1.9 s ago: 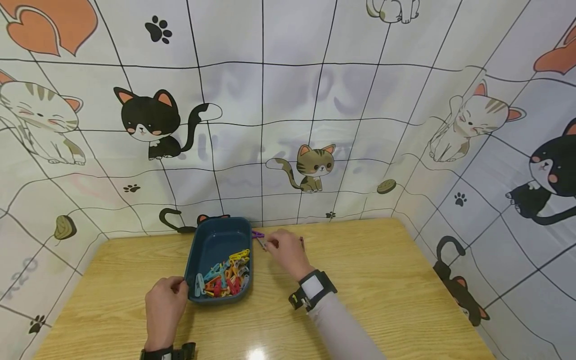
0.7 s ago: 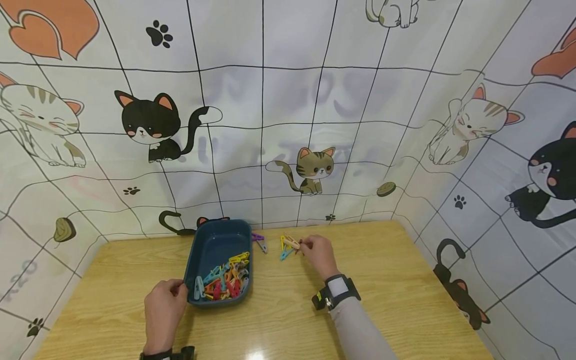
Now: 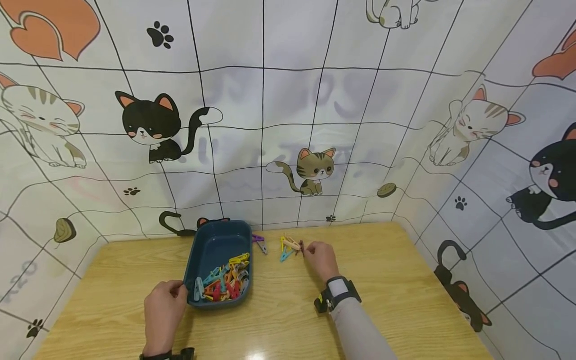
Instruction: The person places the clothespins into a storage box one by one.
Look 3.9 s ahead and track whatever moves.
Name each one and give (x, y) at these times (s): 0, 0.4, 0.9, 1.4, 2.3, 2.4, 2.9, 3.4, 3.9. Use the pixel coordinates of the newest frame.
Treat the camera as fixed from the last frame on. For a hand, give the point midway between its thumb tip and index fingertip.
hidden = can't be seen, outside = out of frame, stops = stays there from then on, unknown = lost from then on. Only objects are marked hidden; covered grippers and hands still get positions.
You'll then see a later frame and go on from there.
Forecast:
dark red clothespin: (301, 247) (300, 247) (300, 248) (303, 248) (285, 246) (280, 246) (257, 247) (241, 254) (227, 260)
right hand: (308, 253) (307, 256) (308, 256) (313, 257) (295, 256) (290, 256) (269, 259) (252, 265) (241, 270)

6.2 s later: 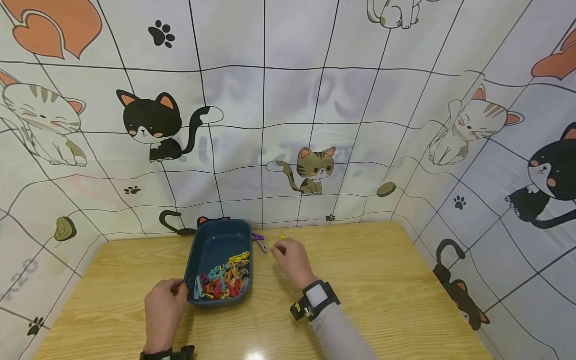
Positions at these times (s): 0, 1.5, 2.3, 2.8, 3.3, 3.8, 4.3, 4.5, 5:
light blue clothespin: (284, 255) (284, 255) (283, 255) (282, 255) (279, 252) (267, 247) (253, 244) (246, 245) (232, 250)
right hand: (275, 250) (297, 251) (295, 253) (295, 257) (290, 257) (278, 252) (265, 250) (258, 250) (246, 255)

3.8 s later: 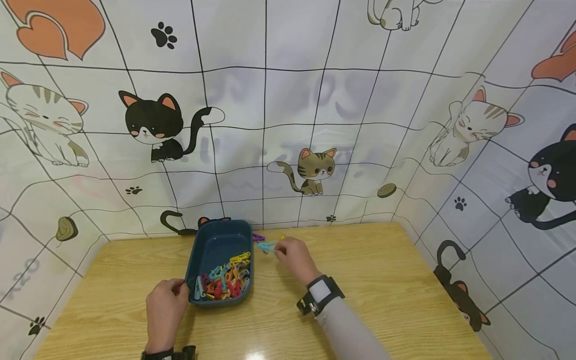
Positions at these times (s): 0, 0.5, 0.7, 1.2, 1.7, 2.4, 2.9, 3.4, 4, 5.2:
light blue clothespin: (267, 247) (254, 244) (246, 245) (232, 250) (227, 255) (221, 258) stops
right hand: (279, 253) (266, 251) (259, 250) (246, 256) (239, 259) (234, 260) (237, 258) (251, 249) (272, 243) (288, 251)

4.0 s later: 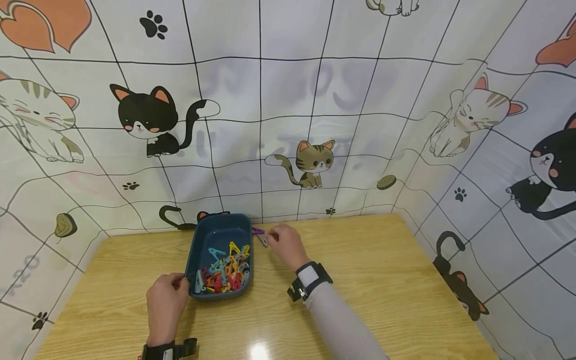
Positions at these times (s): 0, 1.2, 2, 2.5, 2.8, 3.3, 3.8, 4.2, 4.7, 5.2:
yellow clothespin: (284, 235) (284, 235) (283, 236) (283, 236) (283, 238) (282, 240) (273, 235) (261, 235) (245, 240) (232, 247)
right hand: (271, 237) (287, 244) (287, 245) (288, 245) (291, 246) (290, 248) (281, 245) (269, 245) (254, 250) (243, 255)

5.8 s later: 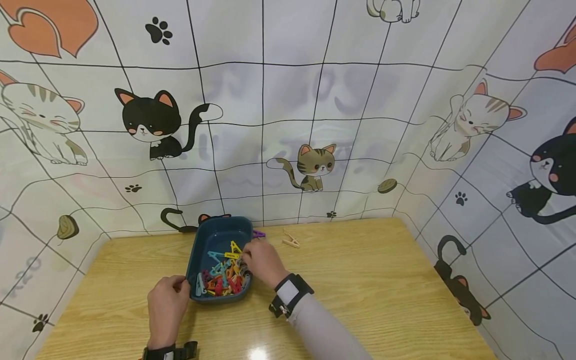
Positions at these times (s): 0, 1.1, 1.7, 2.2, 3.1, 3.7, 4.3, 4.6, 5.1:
right hand: (247, 256) (273, 246) (276, 244) (274, 241) (272, 240) (274, 240) (277, 245) stops

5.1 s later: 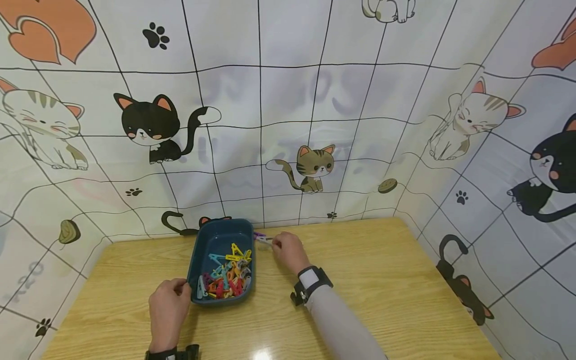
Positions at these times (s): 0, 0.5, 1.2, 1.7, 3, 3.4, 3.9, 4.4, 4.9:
gray clothespin: (264, 240) (256, 240) (232, 249) (223, 255) (217, 265) stops
right hand: (276, 246) (267, 246) (246, 254) (238, 258) (239, 258) (252, 250) (270, 244) (283, 245) (290, 246)

